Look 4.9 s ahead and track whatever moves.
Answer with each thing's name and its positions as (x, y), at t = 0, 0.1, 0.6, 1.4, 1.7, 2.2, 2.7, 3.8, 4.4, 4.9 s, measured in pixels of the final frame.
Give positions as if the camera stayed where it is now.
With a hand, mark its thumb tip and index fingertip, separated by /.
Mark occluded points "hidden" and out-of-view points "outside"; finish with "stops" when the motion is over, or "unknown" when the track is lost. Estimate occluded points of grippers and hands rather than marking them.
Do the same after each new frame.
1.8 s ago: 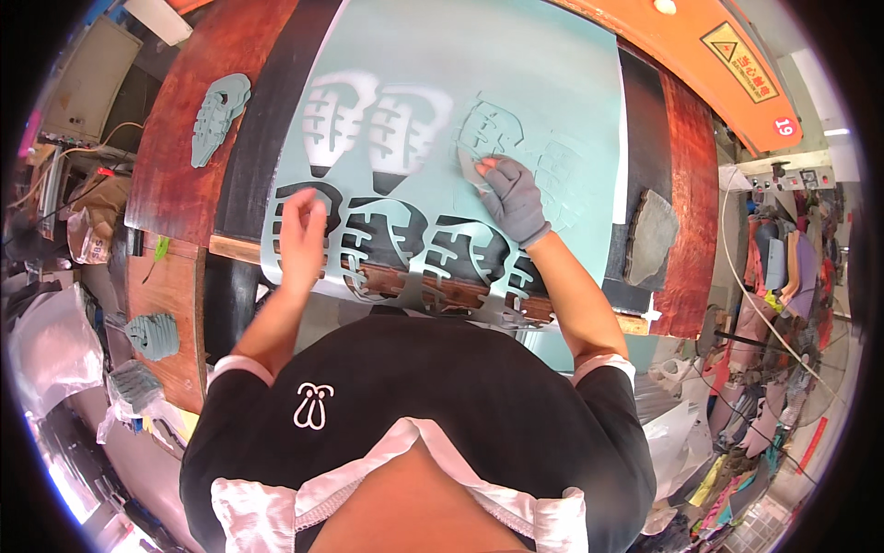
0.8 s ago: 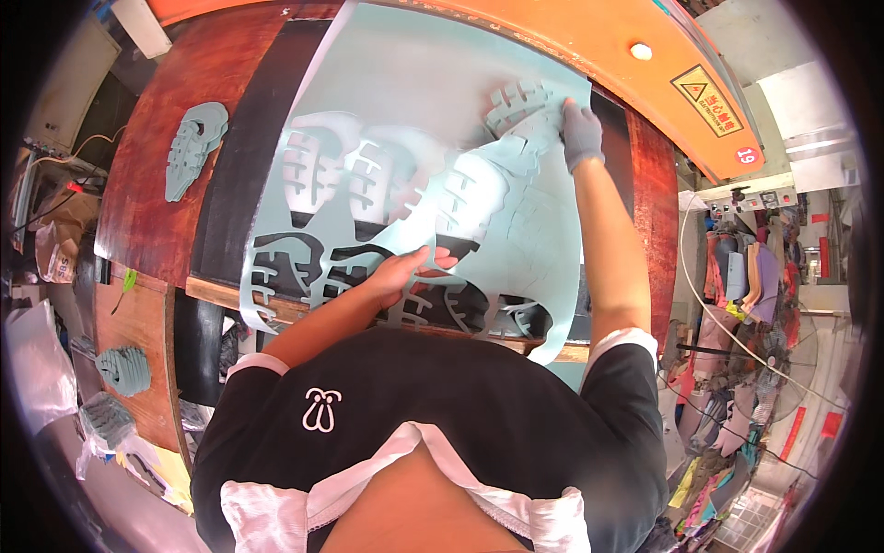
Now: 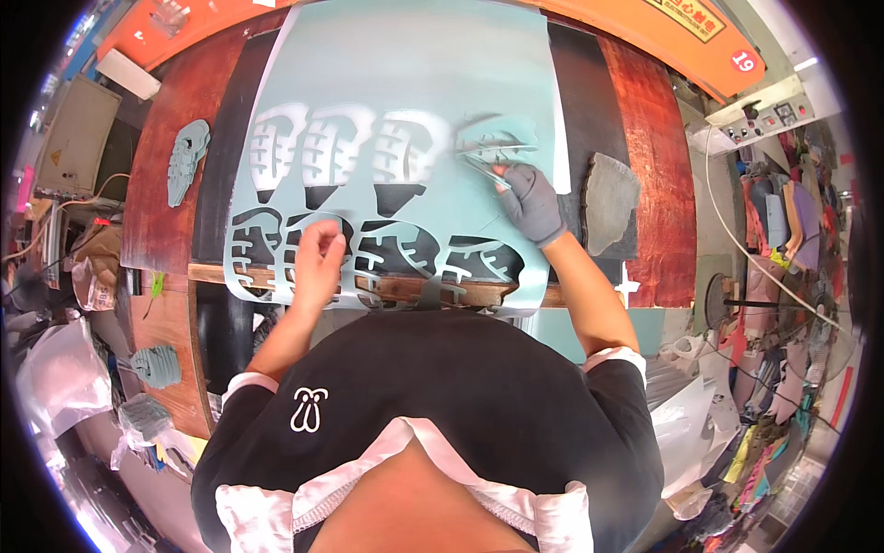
teal sheet with cut-out holes: (407, 138) (407, 138) (418, 120) (398, 128) stops
bunch of teal cut shoe pieces: (493, 145) (488, 148) (471, 167) (548, 67) (620, 24) (506, 134) (260, 15) (182, 159) stops
left hand: (354, 236)/(353, 225) (401, 243)/(411, 238) (444, 200)/(467, 207) (448, 220)/(460, 189) (449, 221)/(462, 189) (436, 253)/(457, 229) (119, 401)/(106, 375) (109, 425)/(101, 418) (175, 492)/(194, 518) (136, 417)/(142, 415)
right hand: (496, 193)/(497, 175) (497, 187)/(498, 171) (495, 185)/(495, 165) (586, 35)/(583, 43) (650, 11)/(636, 13) (529, 94)/(511, 94) (191, 19)/(211, 15) (180, 219)/(171, 207) (410, 199)/(416, 182) (559, 236)/(583, 231)

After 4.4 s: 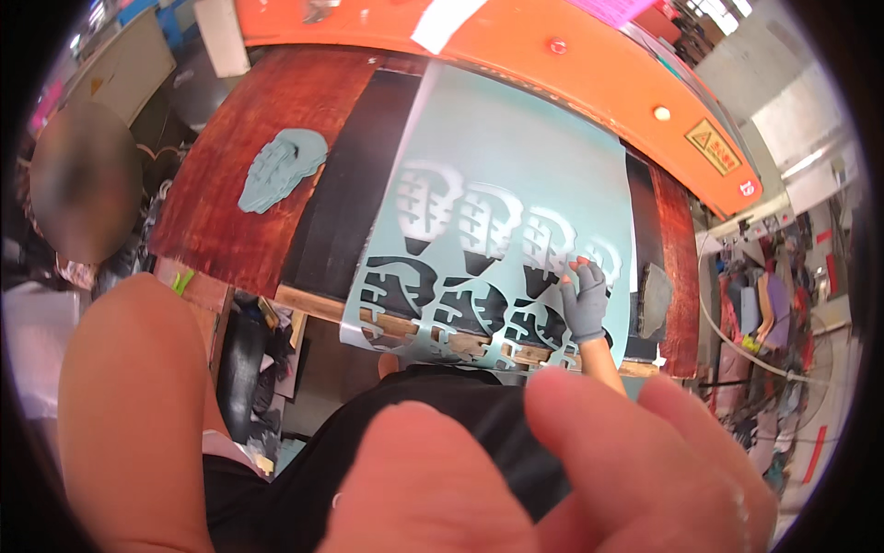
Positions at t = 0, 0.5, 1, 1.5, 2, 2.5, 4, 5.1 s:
grey-brown cutting die: (655, 299) (655, 299) (655, 299) (655, 299) (655, 299) (656, 286) (430, 153) (431, 150)
left hand: (594, 518)/(642, 507) (619, 431)/(663, 403) (355, 250)/(350, 253) (383, 275)/(377, 247) (492, 242)/(492, 214) (473, 239)/(474, 207) (386, 231)/(386, 206) (404, 118)/(414, 119)
right hand: (566, 281)/(574, 269) (627, 318)/(640, 315) (615, 309)/(610, 313) (618, 335)/(621, 331) (626, 315)/(638, 311) (641, 293)/(664, 281) (541, 214)/(564, 207) (421, 221)/(453, 173)

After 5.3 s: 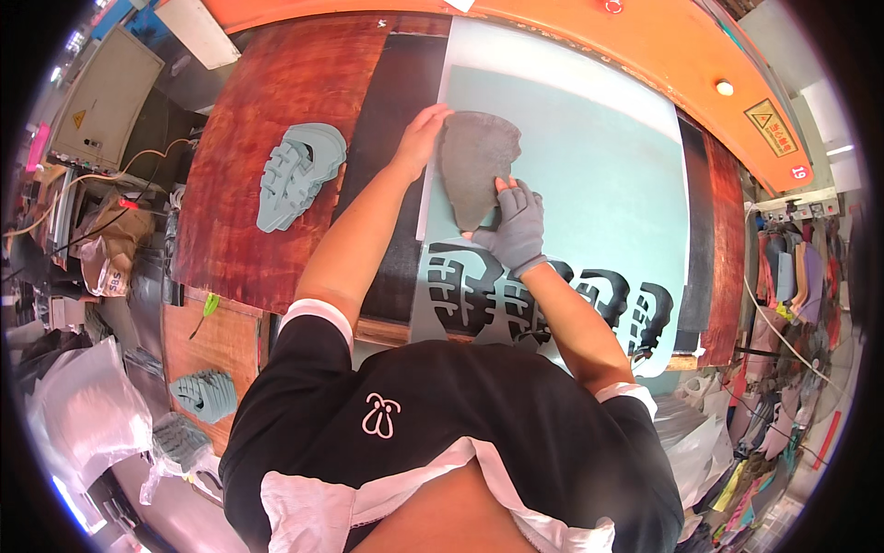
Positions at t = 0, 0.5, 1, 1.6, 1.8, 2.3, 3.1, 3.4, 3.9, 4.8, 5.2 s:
grey-brown cutting die: (478, 163) (483, 172) (483, 172) (483, 172) (483, 172) (483, 172) (483, 172) (483, 172) (476, 171) (556, 177) (544, 182)
sliding wooden press table with black cutting board: (384, 166) (384, 166) (387, 181) (362, 227) (368, 250) (367, 270) (379, 208) (380, 176) stops
left hand: (443, 114)/(450, 108) (406, 289)/(404, 270) (413, 304)/(400, 316) (405, 290)/(390, 304) (409, 289)/(398, 299) (415, 274)/(401, 282) (404, 307)/(393, 318) (408, 318)/(395, 330) (431, 204)/(425, 180) (430, 205)/(436, 187) (430, 202)/(435, 183)
right hand: (469, 236)/(502, 182) (585, 285)/(603, 265) (620, 332)/(624, 328) (726, 292)/(721, 287) (694, 317)/(693, 307) (666, 320)/(664, 322) (681, 344)/(670, 343) (679, 341)/(677, 342) (469, 192)/(504, 156) (526, 193)/(556, 167) (511, 194)/(553, 168)

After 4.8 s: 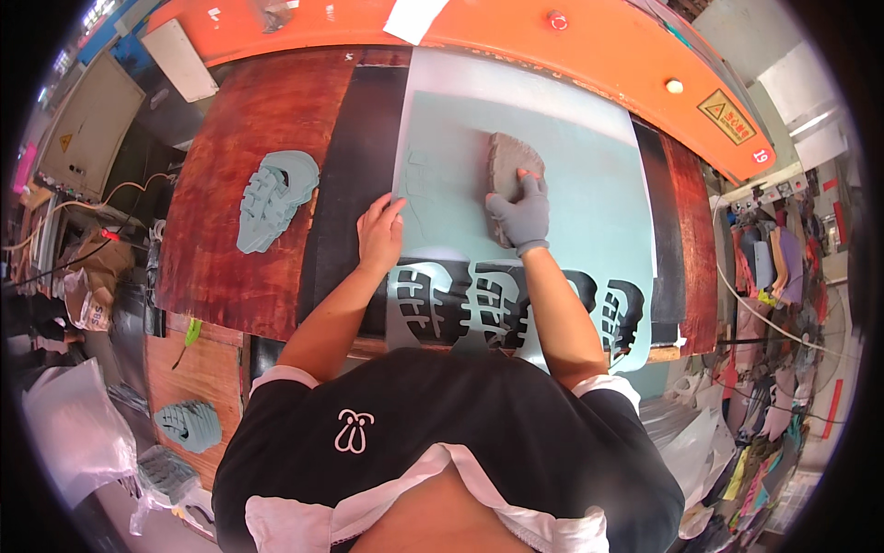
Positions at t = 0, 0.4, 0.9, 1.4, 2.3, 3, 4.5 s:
left hand: (398, 220)/(402, 203) (397, 217)/(401, 199) (397, 219)/(402, 202) (398, 217)/(403, 201) (426, 233)/(431, 211) (463, 235)/(467, 211) (385, 304)/(379, 288)
right hand: (486, 199)/(514, 173) (474, 203)/(512, 175) (476, 203)/(514, 178) (476, 196)/(511, 174) (556, 216)/(578, 204) (511, 180)/(534, 161) (603, 312)/(616, 305)

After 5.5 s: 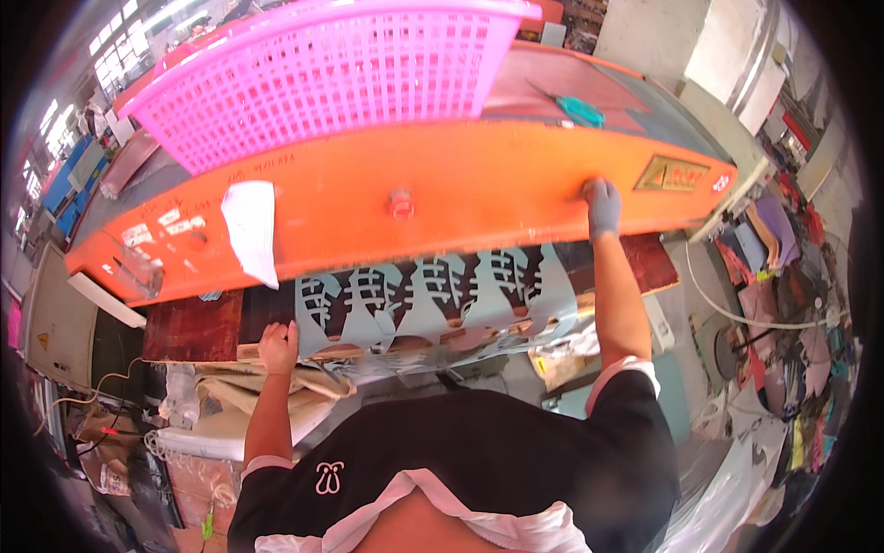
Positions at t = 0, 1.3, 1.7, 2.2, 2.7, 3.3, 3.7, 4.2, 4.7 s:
grey-brown cutting die: (356, 190) (356, 190) (356, 190) (360, 195) (365, 183) (422, 194) stops
sliding wooden press table with black cutting board: (268, 304) (243, 245) (261, 249) (266, 247) (266, 247) (266, 247) (266, 247) (264, 247) (263, 299)
left hand: (293, 319)/(287, 335) (260, 314)/(255, 332) (283, 340)/(277, 355) (339, 246)/(334, 225) (348, 251)/(344, 230) (347, 251)/(345, 233) (324, 262)/(320, 242) (284, 321)/(277, 337) (282, 329)/(278, 348)
right hand: (597, 193)/(589, 200) (599, 266)/(600, 279) (598, 279)/(601, 291) (357, 228)/(383, 203) (360, 200)/(384, 184) (404, 217)/(432, 195) (460, 220)/(481, 204) (565, 279)/(578, 272) (595, 200)/(588, 209)

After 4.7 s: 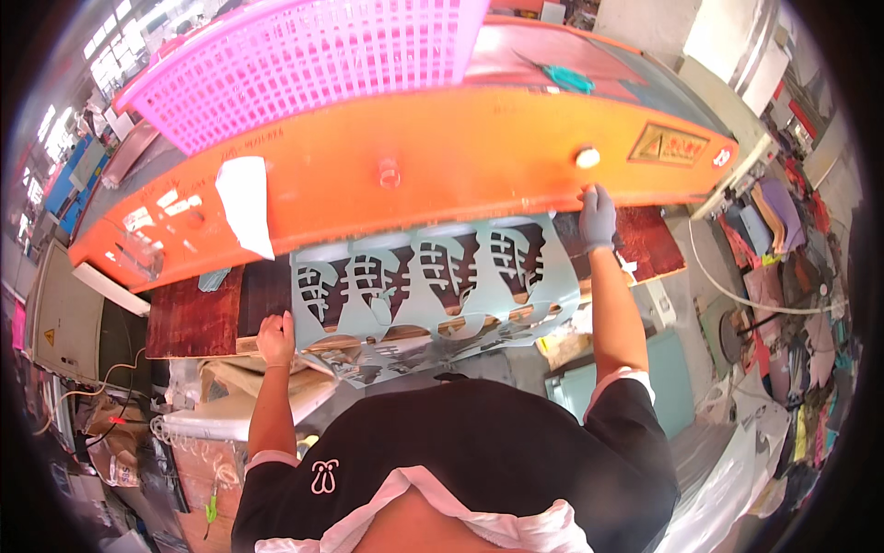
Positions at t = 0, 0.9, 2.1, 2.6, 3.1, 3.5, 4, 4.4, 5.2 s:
grey-brown cutting die: (421, 185) (421, 185) (421, 185) (421, 185) (417, 184) (457, 165) (476, 177) stops
sliding wooden press table with black cutting board: (265, 288) (268, 304) (269, 240) stops
left hand: (287, 319)/(284, 337) (284, 301)/(280, 315) (367, 244)/(364, 224) (396, 234)/(395, 217) (397, 234)/(392, 218) (398, 236)/(393, 217) (399, 238)/(394, 220) (399, 234)/(393, 215) (442, 247)/(449, 232)
right hand: (587, 194)/(581, 200) (562, 258)/(567, 267) (538, 226)/(550, 210) (494, 214)/(512, 199) (397, 205)/(424, 182) (445, 176)/(462, 159) (456, 192)/(478, 177) stops

